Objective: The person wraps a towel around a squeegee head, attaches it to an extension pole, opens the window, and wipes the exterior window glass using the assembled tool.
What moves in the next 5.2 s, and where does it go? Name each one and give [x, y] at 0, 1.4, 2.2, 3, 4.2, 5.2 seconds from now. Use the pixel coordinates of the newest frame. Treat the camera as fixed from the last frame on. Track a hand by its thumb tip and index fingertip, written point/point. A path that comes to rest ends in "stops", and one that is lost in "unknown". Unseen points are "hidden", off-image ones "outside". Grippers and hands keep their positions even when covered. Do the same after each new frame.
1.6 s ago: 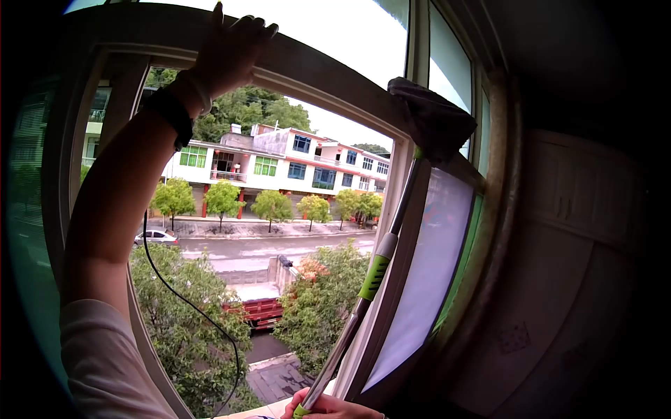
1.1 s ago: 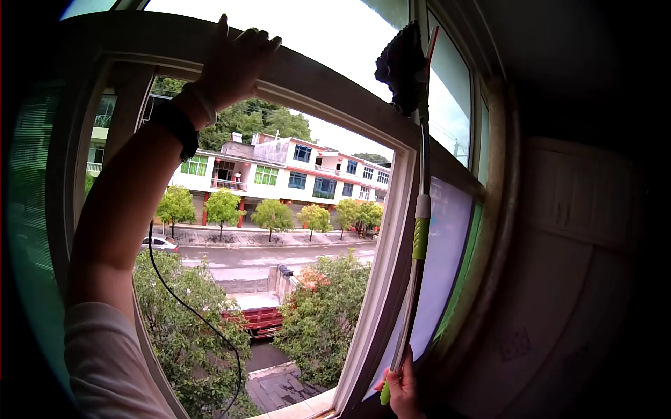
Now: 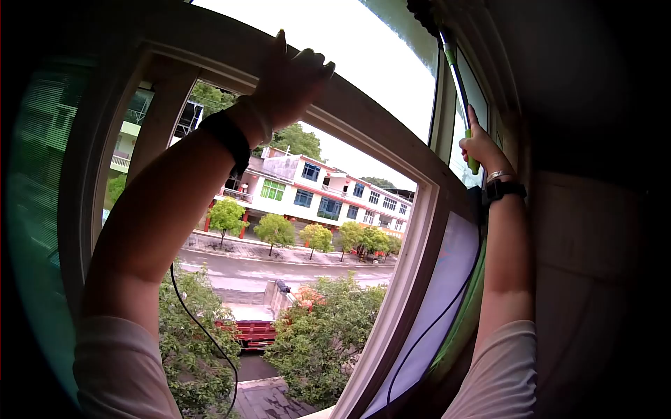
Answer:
squeegee on silver and green extension pole: [451, 61] [440, 49] [415, 22] [442, 116] outside [368, 5]
purple towel: [421, 13] [422, 21] outside [340, 24] outside outside
left hand: [310, 78]/[328, 65] [302, 89]/[331, 61] [310, 80]/[326, 66] [316, 80]/[327, 69] [321, 86]/[324, 80] [320, 85]/[322, 81]
right hand: [464, 146]/[472, 110] [453, 136]/[462, 101] [449, 131]/[455, 86] [491, 341]/[507, 264] [465, 114]/[456, 42] [516, 330]/[532, 194]

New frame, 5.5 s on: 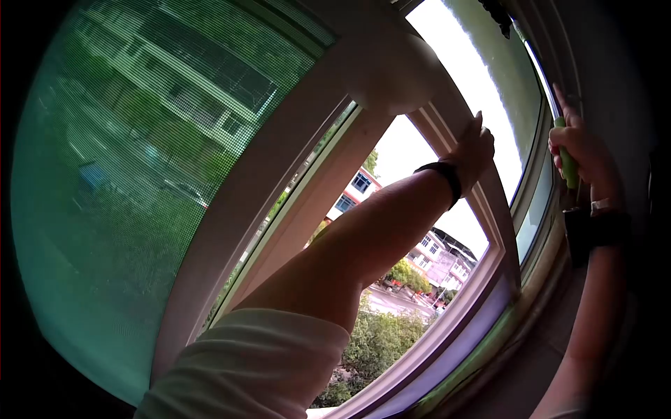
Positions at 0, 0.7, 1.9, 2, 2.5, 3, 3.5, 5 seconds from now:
squeegee on silver and green extension pole: [535, 61] [536, 114] [514, 206] [516, 196] [521, 172] [519, 229] [500, 270] [499, 220]
purple towel: [497, 15] [494, 39] [515, 84] [516, 83] [512, 81] [506, 125] [531, 190] [543, 21]
left hand: [475, 154]/[478, 149] [477, 152]/[479, 147] [474, 157]/[491, 147] [474, 158]/[491, 148] [472, 160]/[494, 148] [464, 162]/[492, 146] [461, 161]/[490, 145] [474, 154]/[491, 144]
right hand: [556, 146]/[560, 95] [529, 320]/[555, 242] [513, 216]/[503, 228] [517, 206]/[509, 204] [514, 191]/[525, 162] [516, 234]/[519, 233] [488, 275]/[494, 271] [483, 243]/[488, 240]

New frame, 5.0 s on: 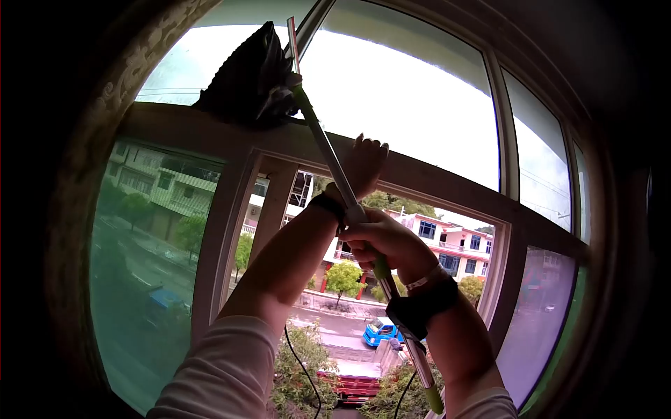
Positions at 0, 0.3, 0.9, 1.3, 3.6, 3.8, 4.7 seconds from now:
squeegee on silver and green extension pole: [353, 209] [412, 208] [522, 264] [502, 258] hidden outside outside
purple towel: [248, 82] [334, 80] [508, 160] [471, 140] hidden outside [176, 377]
right hand: [342, 233]/[354, 230] [396, 221]/[409, 220] [511, 274]/[517, 273] [489, 268]/[493, 264] unknown

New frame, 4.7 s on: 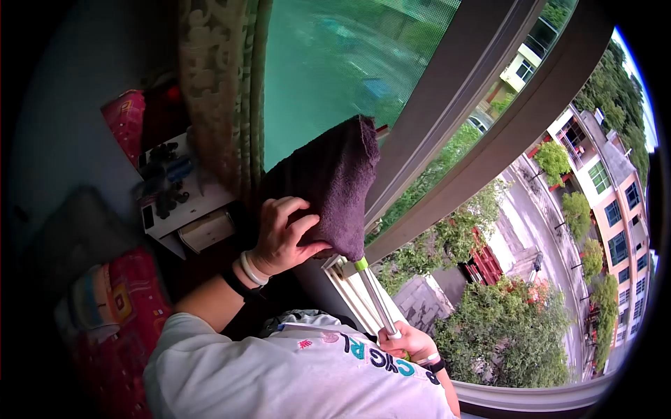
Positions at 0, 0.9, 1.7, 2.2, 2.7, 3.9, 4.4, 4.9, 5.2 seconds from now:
squeegee on silver and green extension pole: [377, 302] [377, 301] [389, 316] [395, 310] [415, 315] hidden hidden hidden [624, 167]
purple towel: [327, 189] [312, 202] [331, 206] [343, 177] [423, 150] hidden hidden hidden hidden
left hand: [329, 246]/[320, 220] [248, 164]/[248, 167] [301, 242]/[329, 221] [323, 307]/[361, 267] [442, 304]/[433, 301] unknown
right hand: [382, 349]/[388, 348] [382, 348]/[389, 347] [393, 360]/[391, 355] [394, 351]/[401, 347] [396, 345]/[393, 331] unknown

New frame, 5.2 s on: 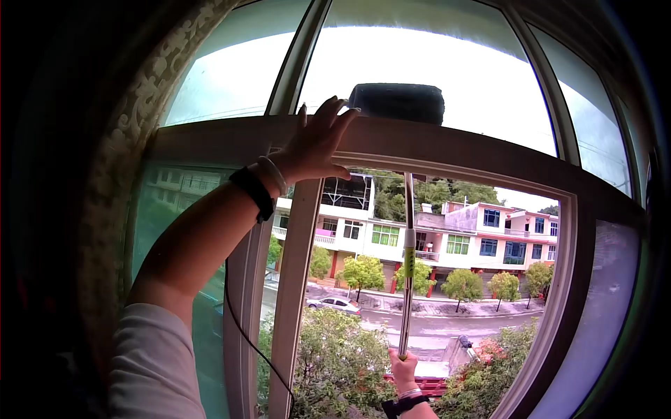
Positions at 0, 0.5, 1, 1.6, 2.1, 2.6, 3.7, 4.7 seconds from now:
squeegee on silver and green extension pole: [410, 246] [385, 107] [386, 234] [365, 171] [389, 197] [404, 60] [435, 254] [507, 257]
purple towel: [396, 104] [367, 35] [364, 90] [348, 54] [366, 79] [392, 21] [429, 100] [497, 113]
left hand: [348, 169]/[354, 112] [333, 164]/[335, 113] [335, 162]/[333, 114] [332, 162]/[332, 115] [332, 158]/[332, 114] [330, 159]/[331, 114] [325, 158]/[333, 113] [320, 154]/[331, 113]
right hand: [389, 352]/[394, 361] [373, 220]/[376, 229] [376, 338]/[382, 346] [352, 271]/[357, 279] [373, 318]/[377, 324] [400, 147]/[401, 153] [400, 355]/[403, 364] [465, 368]/[467, 372]

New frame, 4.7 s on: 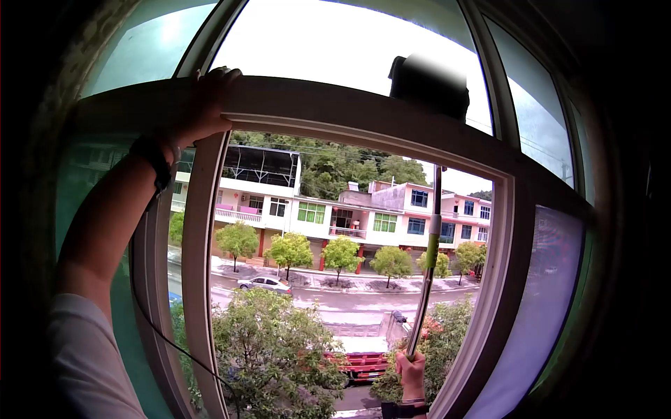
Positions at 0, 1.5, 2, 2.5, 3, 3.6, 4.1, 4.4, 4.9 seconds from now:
squeegee on silver and green extension pole: [434, 236] [430, 65] [426, 58] [412, 46] [393, 50] [458, 172] [468, 178] [458, 100] [460, 183]
purple towel: [430, 88] [416, 12] outside outside outside [453, 54] [463, 67] [441, 40] [448, 72]
right hand: [399, 351]/[401, 355] [426, 170]/[426, 173] [421, 139]/[420, 141] [400, 127]/[399, 130] [383, 143]/[382, 148] [435, 259]/[436, 260] [444, 276]/[445, 278] [450, 210]/[451, 213] [438, 296]/[442, 299]

